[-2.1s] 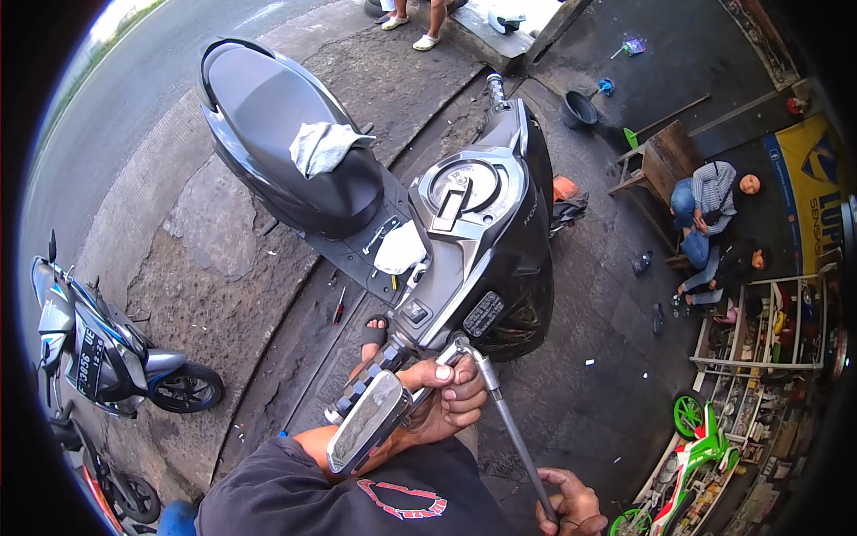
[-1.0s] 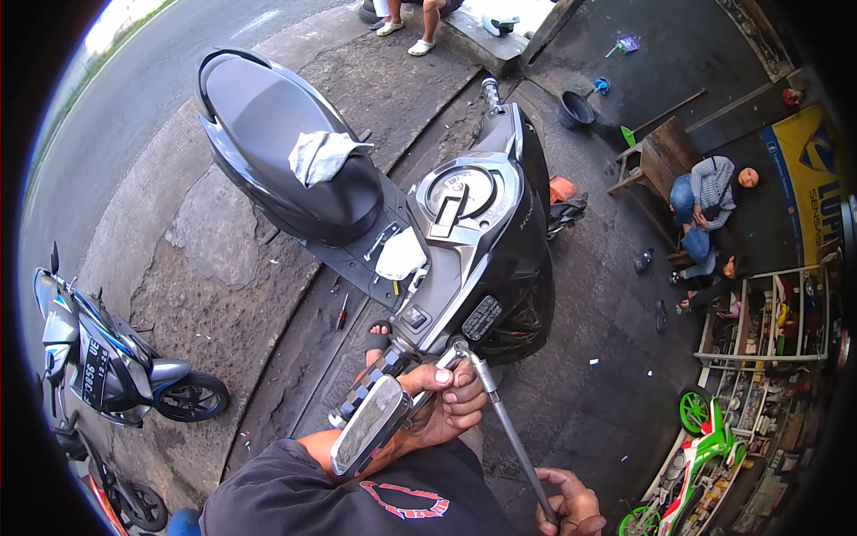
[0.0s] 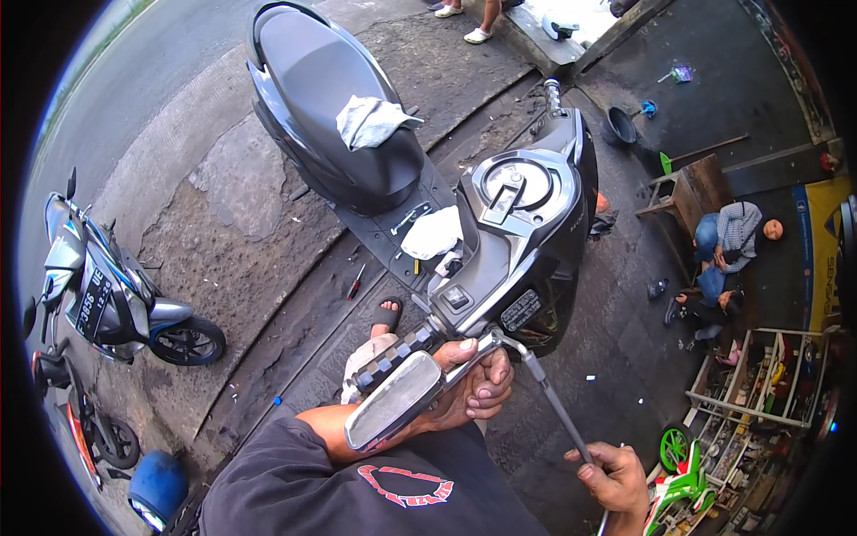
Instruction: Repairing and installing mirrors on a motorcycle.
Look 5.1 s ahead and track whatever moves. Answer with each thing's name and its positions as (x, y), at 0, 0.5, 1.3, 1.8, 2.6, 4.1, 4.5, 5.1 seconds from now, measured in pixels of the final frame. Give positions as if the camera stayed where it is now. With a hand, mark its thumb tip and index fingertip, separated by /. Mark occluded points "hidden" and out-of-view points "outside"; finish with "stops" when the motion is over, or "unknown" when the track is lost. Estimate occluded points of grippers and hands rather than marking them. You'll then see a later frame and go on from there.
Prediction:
T-handle socket wrench: (569, 426) (549, 319) (671, 401) (526, 439) (473, 464) (384, 402) (364, 334) (393, 300)
L-shaped hex key: (516, 346) (516, 350) (592, 399) hidden hidden hidden (336, 334) (377, 291)
small silver bolt: hidden hidden hidden hidden hidden hidden (401, 259) (380, 276)
left hand: (469, 339)/(494, 380) (481, 434)/(488, 448) (426, 341)/(450, 372) (429, 353)/(447, 370) (440, 350)/(458, 363) (405, 322)/(408, 350) (388, 266)/(384, 262) (379, 273)/(379, 276)
right hand: (578, 468)/(572, 459) (550, 376)/(567, 348) (607, 417)/(611, 410) (505, 451)/(502, 453) (451, 470)/(450, 472) (363, 411)/(363, 412) (341, 338)/(345, 339) (371, 296)/(375, 297)

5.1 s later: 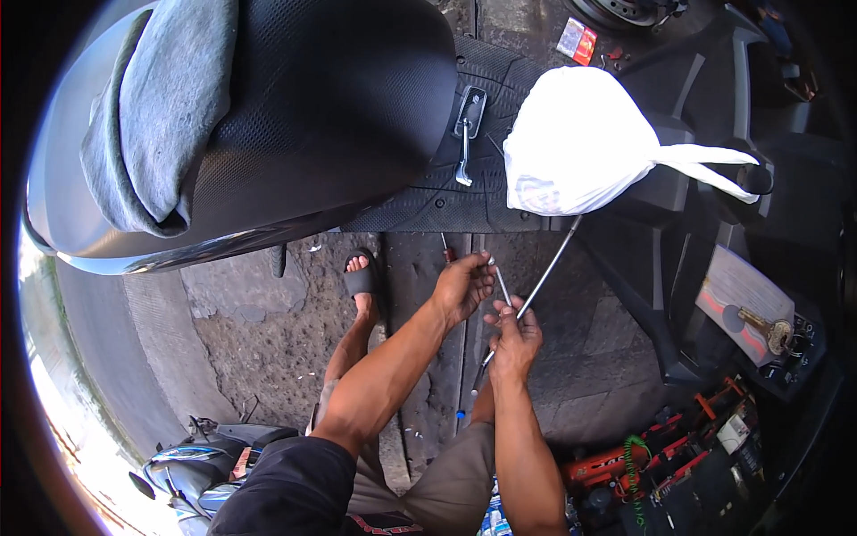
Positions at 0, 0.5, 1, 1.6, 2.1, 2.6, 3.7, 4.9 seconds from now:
T-handle socket wrench: (538, 285) (524, 286) (493, 307) (512, 323) (522, 381) outside hidden hidden
chrome rear-view mirror: (469, 121) (469, 121) (469, 121) (469, 121) (457, 252) outside hidden hidden
L-shaped hex key: (503, 285) (487, 301) (479, 334) (492, 355) (501, 414) outside hidden hidden
small silver bolt: (490, 261) (476, 279) (473, 337) (488, 344) (496, 406) outside hidden hidden
left hand: (483, 255)/(487, 259) (479, 280)/(482, 286) (475, 328)/(478, 334) (468, 189)/(446, 191) (452, 278)/(445, 287) outside/(406, 524) unknown
right hand: (507, 307)/(509, 299) (496, 318)/(498, 311) (473, 345)/(476, 334) (488, 362)/(491, 351) (497, 427)/(500, 415) outside unknown

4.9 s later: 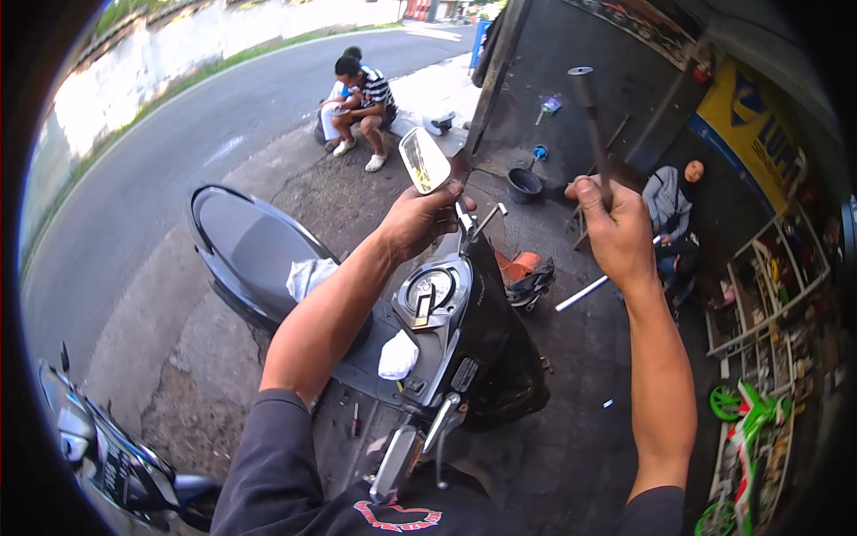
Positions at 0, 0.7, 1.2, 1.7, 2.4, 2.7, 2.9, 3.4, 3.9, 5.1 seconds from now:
T-handle socket wrench: (601, 167) (501, 179) (486, 175) (479, 165) (489, 171) (484, 187) (489, 172) (490, 171) (497, 188) (469, 183)
chrome rear-view mirror: (426, 163) (444, 163) (441, 171) (455, 176) stops
L-shaped hex key: (491, 214) (482, 203) (474, 206) (478, 205) (475, 203) (478, 204) (476, 205) (476, 204) (474, 205) hidden
left hand: (456, 187)/(460, 188) (469, 181)/(469, 179) (464, 187)/(462, 187) (472, 193)/(471, 194) (470, 198)/(470, 197) stops
right hand: (577, 188)/(575, 189) (493, 194)/(487, 188) (479, 191)/(479, 191) (474, 180)/(479, 185) (478, 194)/(474, 196) (481, 202)/(473, 198) (479, 196)/(475, 199) (479, 190)/(477, 196) (479, 198)/(473, 200) (470, 191)/(471, 192)

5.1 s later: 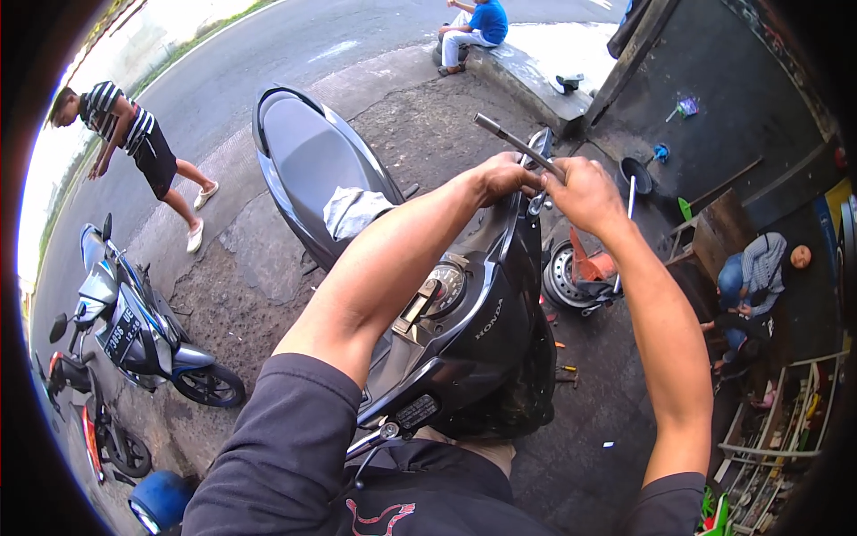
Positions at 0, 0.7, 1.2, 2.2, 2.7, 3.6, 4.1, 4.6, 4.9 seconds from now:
T-handle socket wrench: (549, 166) (570, 172) (575, 172) (587, 172) (565, 164) (570, 184) (571, 165) (557, 173) (573, 179)
chrome rear-view mirror: (538, 147) (520, 156) (522, 153) (527, 145) stops
left hand: (545, 185)/(547, 179) (529, 188)/(526, 184) (540, 171)/(539, 172) (550, 189)/(544, 184) (548, 192)/(547, 187) (542, 191)/(540, 187) (549, 190)/(549, 184) stops
right hand: (546, 178)/(549, 178) (543, 189)/(533, 181) (532, 151)/(540, 159) (555, 192)/(544, 190) (548, 176)/(550, 187) (557, 200)/(551, 189) (550, 177)/(552, 193) (548, 190)/(551, 186) (555, 200)/(551, 193)

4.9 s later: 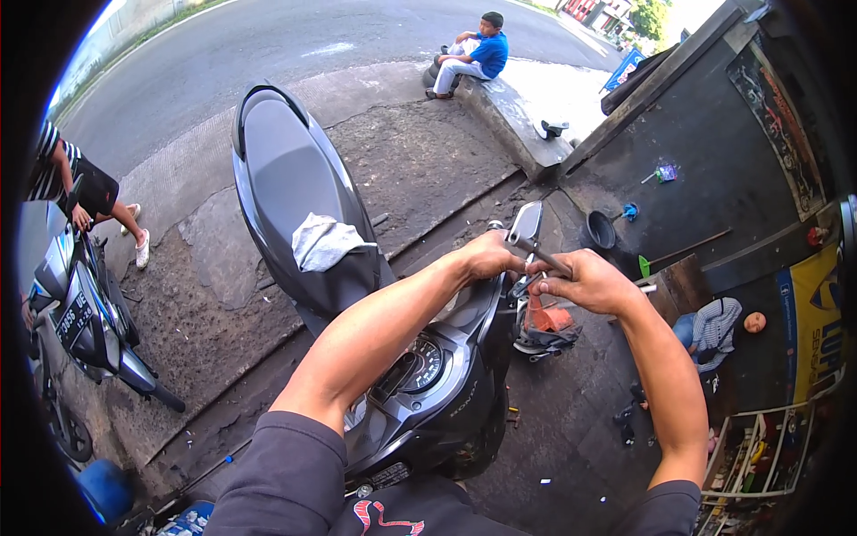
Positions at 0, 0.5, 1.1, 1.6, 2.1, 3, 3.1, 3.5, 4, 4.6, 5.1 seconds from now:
T-handle socket wrench: (560, 268) (549, 266) (531, 263) (575, 257) (567, 262) (571, 289) (554, 281) (568, 266) (548, 267) (610, 253) (598, 280)
left hand: (529, 271)/(529, 264) (526, 269)/(527, 263) (528, 270)/(526, 263) (481, 234)/(476, 217) (329, 223)/(326, 201) (205, 431)/(205, 429) (199, 439)/(202, 438) (203, 421)/(204, 419) (203, 406)/(203, 403) (236, 337)/(235, 328) (507, 288)/(503, 269)
right hand: (539, 286)/(535, 275) (526, 276)/(534, 271) (525, 265)/(522, 258) (551, 269)/(562, 276) (543, 277)/(546, 271) (550, 267)/(555, 271) (538, 269)/(542, 271) (541, 279)/(535, 274) (537, 281)/(530, 275) (581, 254)/(586, 260) (576, 280)/(592, 281)

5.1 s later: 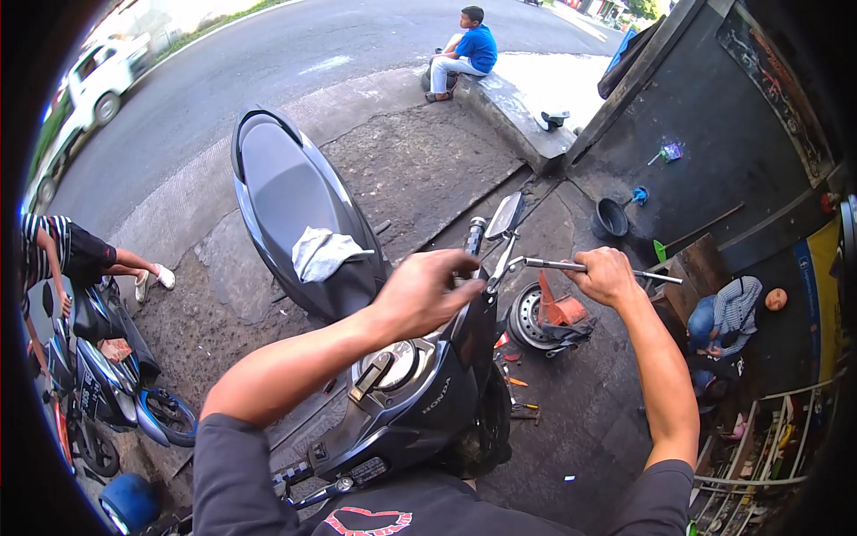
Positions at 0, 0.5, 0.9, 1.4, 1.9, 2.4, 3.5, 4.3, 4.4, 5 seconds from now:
T-handle socket wrench: (589, 269) (581, 259) (568, 252) (572, 255) (570, 264) (565, 321) (525, 269) (545, 267) stops
left hand: (476, 284)/(474, 265) (510, 267)/(508, 260) (506, 273)/(502, 274) (510, 253)/(466, 221) (518, 256)/(487, 240) (514, 255)/(486, 239) (525, 258)/(492, 239) (513, 247)/(507, 241) (513, 250)/(508, 241) (509, 247)/(499, 231)
right hand: (565, 271)/(584, 270) (559, 263)/(581, 261) (548, 249)/(573, 250) (551, 247)/(576, 252) (552, 258)/(576, 260) (564, 323)/(568, 317) (515, 269)/(526, 268) (524, 270)/(528, 271) (525, 270)/(529, 270) (536, 270)/(521, 259)

